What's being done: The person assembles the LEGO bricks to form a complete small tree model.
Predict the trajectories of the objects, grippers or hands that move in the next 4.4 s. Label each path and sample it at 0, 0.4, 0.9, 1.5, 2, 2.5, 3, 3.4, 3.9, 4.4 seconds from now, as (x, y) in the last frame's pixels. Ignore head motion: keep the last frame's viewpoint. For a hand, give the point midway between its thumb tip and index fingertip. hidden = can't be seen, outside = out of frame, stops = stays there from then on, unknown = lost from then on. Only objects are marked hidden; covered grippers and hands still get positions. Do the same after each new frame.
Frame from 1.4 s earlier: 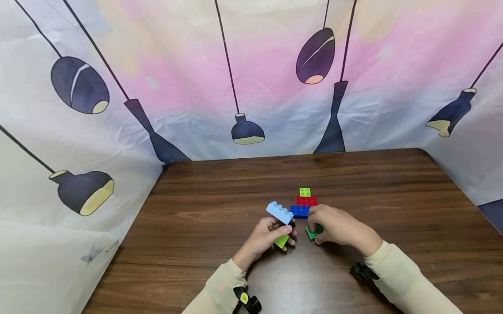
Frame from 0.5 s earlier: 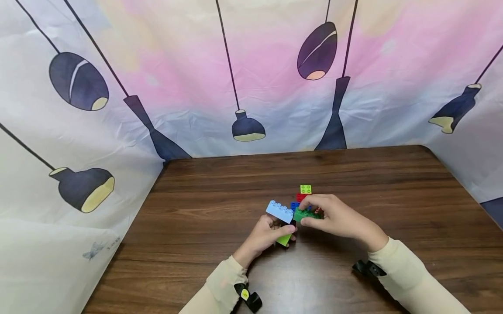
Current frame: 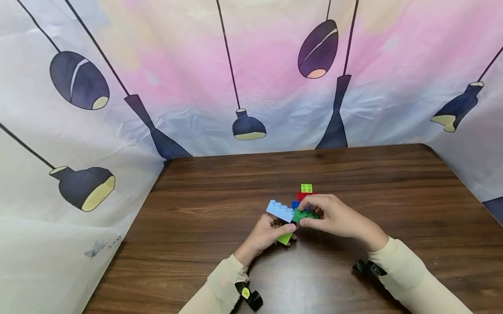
right hand: (295, 219) (293, 221) (291, 221) (290, 223) (291, 224) (290, 224) (289, 226) (289, 226) (293, 216) (294, 209)

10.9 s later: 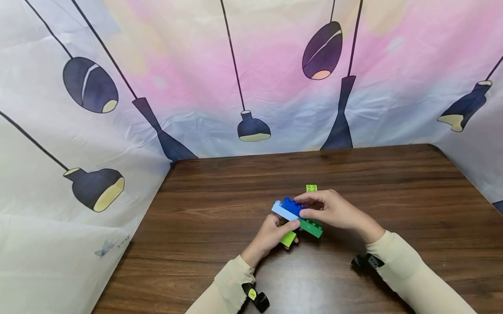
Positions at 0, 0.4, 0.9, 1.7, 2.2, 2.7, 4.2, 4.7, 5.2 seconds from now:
small orange LEGO brick: hidden (323, 210) (323, 209) (324, 215) (311, 210) (309, 213) stops
right hand: (293, 207) (311, 206) (318, 215) (320, 217) (306, 211) (304, 215) (303, 219) stops

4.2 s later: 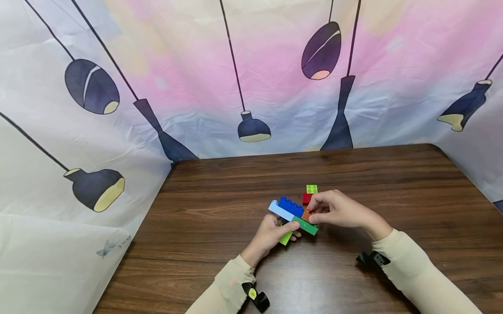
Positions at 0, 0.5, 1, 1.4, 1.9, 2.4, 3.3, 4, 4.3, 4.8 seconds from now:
left hand: (294, 222) (292, 221) (292, 219) (291, 218) (287, 214) stops
right hand: (303, 219) (303, 219) (302, 219) (301, 218) (301, 219) (308, 195) (306, 212) (305, 208) (303, 208) (298, 205)

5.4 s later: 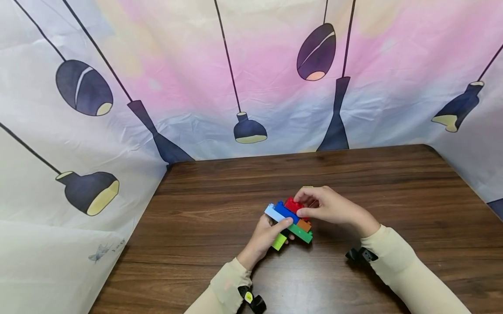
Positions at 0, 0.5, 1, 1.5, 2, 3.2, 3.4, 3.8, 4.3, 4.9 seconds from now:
small lime green LEGO brick: (307, 189) (307, 189) (307, 189) (307, 189) (307, 189) (307, 189) (307, 193) (307, 195) (306, 199) (297, 196)
right hand: (290, 211) (290, 212) (290, 213) (290, 214) (289, 214) (295, 190) (297, 195) (298, 199) (296, 201) (290, 196)

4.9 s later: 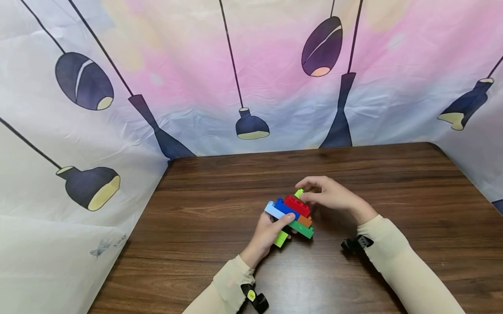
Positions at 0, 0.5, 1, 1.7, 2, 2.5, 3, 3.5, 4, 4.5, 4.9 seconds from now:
light blue, black and lime LEGO trunk assembly: (278, 222) (279, 223) (278, 223) (278, 223) (277, 222) (278, 223) (276, 221) (298, 217) (304, 220) stops
dark green LEGO brick: (302, 229) (301, 229) (300, 230) (300, 230) (299, 229) (300, 230) (297, 223) (314, 210) stops
dark blue LEGO brick: (287, 209) (287, 209) (286, 210) (286, 210) (285, 210) (286, 211) (280, 205) (297, 200) stops
small orange LEGO brick: (306, 222) (305, 221) (304, 222) (304, 222) (303, 222) (303, 223) (298, 214) (317, 202) stops
red LEGO brick: (298, 206) (298, 206) (297, 207) (296, 207) (295, 208) (295, 208) (290, 201) (305, 192) stops
small lime green LEGO brick: (300, 194) (300, 198) (299, 198) (298, 199) (298, 199) (298, 200) (293, 194) (305, 184) stops
left hand: (286, 212) (286, 212) (285, 212) (285, 213) (285, 213) (285, 213) (279, 206) (274, 204) (276, 210) stops
right hand: (293, 194) (293, 197) (292, 200) (292, 202) (291, 202) (292, 203) (292, 208) (314, 206) stops

